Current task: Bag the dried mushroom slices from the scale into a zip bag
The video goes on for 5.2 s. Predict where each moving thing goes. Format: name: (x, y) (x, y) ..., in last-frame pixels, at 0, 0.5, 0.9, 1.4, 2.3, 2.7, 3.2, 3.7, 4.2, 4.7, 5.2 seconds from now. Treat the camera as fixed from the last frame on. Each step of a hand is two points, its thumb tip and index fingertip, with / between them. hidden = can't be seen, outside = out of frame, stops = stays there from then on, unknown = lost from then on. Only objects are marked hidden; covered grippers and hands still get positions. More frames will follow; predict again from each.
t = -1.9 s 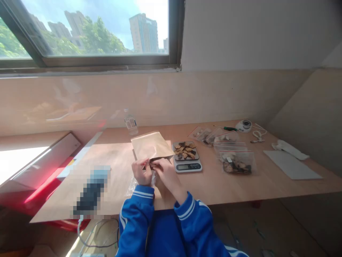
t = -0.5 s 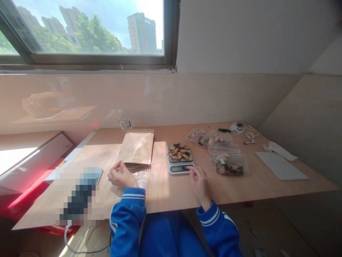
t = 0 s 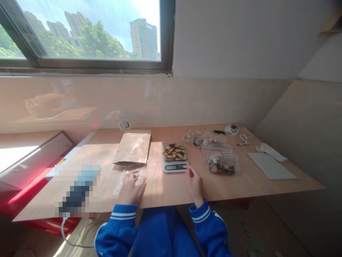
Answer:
clear zip bag: (128, 179) (148, 174) (166, 174) (161, 169) (156, 160) stops
left hand: (142, 178)/(138, 174) (151, 181)/(150, 184) (168, 191)/(170, 190) (155, 174)/(155, 177) (155, 167)/(157, 172) (157, 167)/(158, 170) (154, 166)/(155, 169) stops
right hand: (188, 170)/(184, 168) (182, 176)/(177, 173) (172, 181)/(171, 191) (191, 166)/(185, 162) (184, 155)/(182, 153) (168, 156)/(167, 152) (164, 159)/(158, 156) (170, 158)/(167, 158) (176, 153)/(172, 151) (159, 158)/(157, 153) (174, 158)/(171, 156)

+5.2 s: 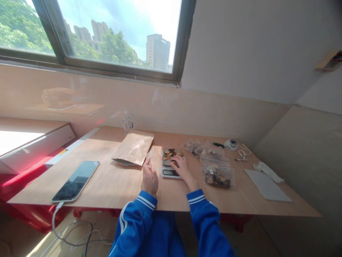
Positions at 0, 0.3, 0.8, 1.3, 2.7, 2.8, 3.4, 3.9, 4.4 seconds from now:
dried mushroom slices: (172, 154) (171, 154) (170, 156) (171, 154) (167, 155) (167, 155) (169, 154) (170, 155) (157, 167)
right hand: (172, 163)/(170, 161) (171, 163)/(169, 163) (167, 158)/(166, 156) (177, 155)/(176, 150) (167, 154)/(163, 151) (172, 155)/(166, 149) (177, 155)/(174, 152) (177, 152)/(176, 155) (163, 159)/(162, 159)

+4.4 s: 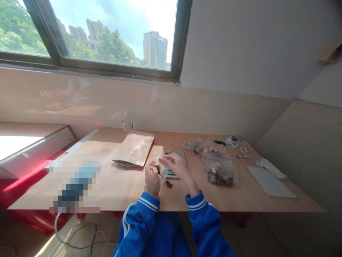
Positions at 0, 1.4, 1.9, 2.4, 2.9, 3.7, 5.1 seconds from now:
left hand: (154, 168)/(156, 170) (151, 167)/(153, 170) (151, 168)/(153, 169) (150, 167)/(153, 170) (151, 167)/(153, 169) (149, 168)/(151, 169) (146, 167)/(148, 171)
right hand: (164, 159)/(163, 159) (181, 177)/(178, 172) (182, 178)/(177, 174) (168, 160)/(167, 154) (174, 156)/(167, 151) (164, 161)/(166, 154) (162, 165)/(158, 160)

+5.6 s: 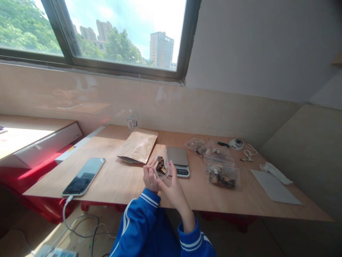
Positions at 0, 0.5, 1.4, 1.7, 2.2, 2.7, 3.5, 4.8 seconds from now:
clear zip bag: (162, 168) (166, 175) (176, 175) (177, 177) (179, 178) (181, 179) (180, 180) (179, 181)
dried mushroom slices: (161, 167) (168, 181) (175, 179) (176, 180) (179, 182) (181, 182) stops
left hand: (150, 168)/(154, 170) (155, 168)/(155, 163) (160, 164)/(160, 164) (161, 165)/(161, 165) (164, 166)/(164, 167) (168, 167)/(168, 169) (170, 169)/(169, 171) (172, 171)/(172, 172)
right hand: (159, 180)/(170, 161) (175, 176)/(175, 162) (192, 172)/(190, 171) (194, 173)/(193, 173) (197, 174)/(196, 173) (200, 173)/(199, 175) (197, 174)/(196, 174) (191, 175)/(191, 175)

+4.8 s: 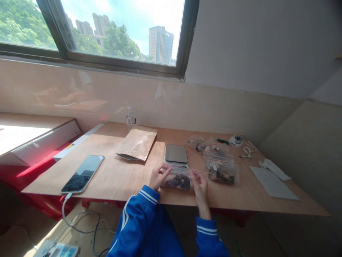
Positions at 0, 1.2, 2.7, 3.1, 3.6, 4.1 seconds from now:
clear zip bag: (178, 178) (176, 179) (172, 180) (171, 180) (176, 184) (219, 175)
dried mushroom slices: (179, 181) (176, 182) (172, 182) (171, 182) (176, 189) (218, 179)
left hand: (171, 168)/(172, 169) (172, 169)/(171, 169) (173, 170)/(172, 171) (173, 170)/(172, 172) (171, 169)/(172, 176) (133, 165)/(136, 157)
right hand: (190, 172)/(190, 171) (186, 173)/(185, 173) (176, 171)/(174, 171) (176, 171)/(174, 174) (191, 173)/(183, 176) (231, 169)/(233, 169)

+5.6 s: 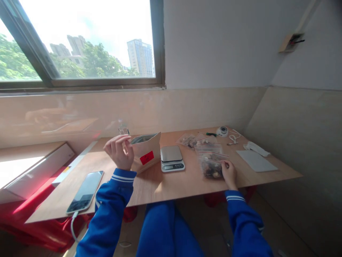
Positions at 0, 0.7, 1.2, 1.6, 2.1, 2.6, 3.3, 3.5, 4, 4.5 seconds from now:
clear zip bag: (213, 166) (214, 167) (211, 176) (167, 168) (153, 178) (154, 179) (159, 180) stops
dried mushroom slices: (213, 170) (214, 171) (210, 180) (173, 174) hidden hidden (168, 189) (169, 189) stops
left hand: (128, 142)/(130, 138) (161, 176)/(162, 178) (163, 179)/(164, 182) (165, 164)/(172, 169) (160, 174)/(165, 175) (161, 175)/(167, 177) (165, 176)/(169, 179) (167, 177)/(170, 181) (166, 178)/(167, 191) (166, 179)/(168, 191)
right hand: (224, 162)/(221, 162) (223, 162)/(223, 161) (223, 169)/(227, 170) (177, 165)/(181, 163) (163, 177)/(162, 173) (163, 177)/(162, 179) (167, 175)/(165, 180) (167, 174)/(166, 178) (167, 179)/(166, 181) (169, 176)/(168, 180)

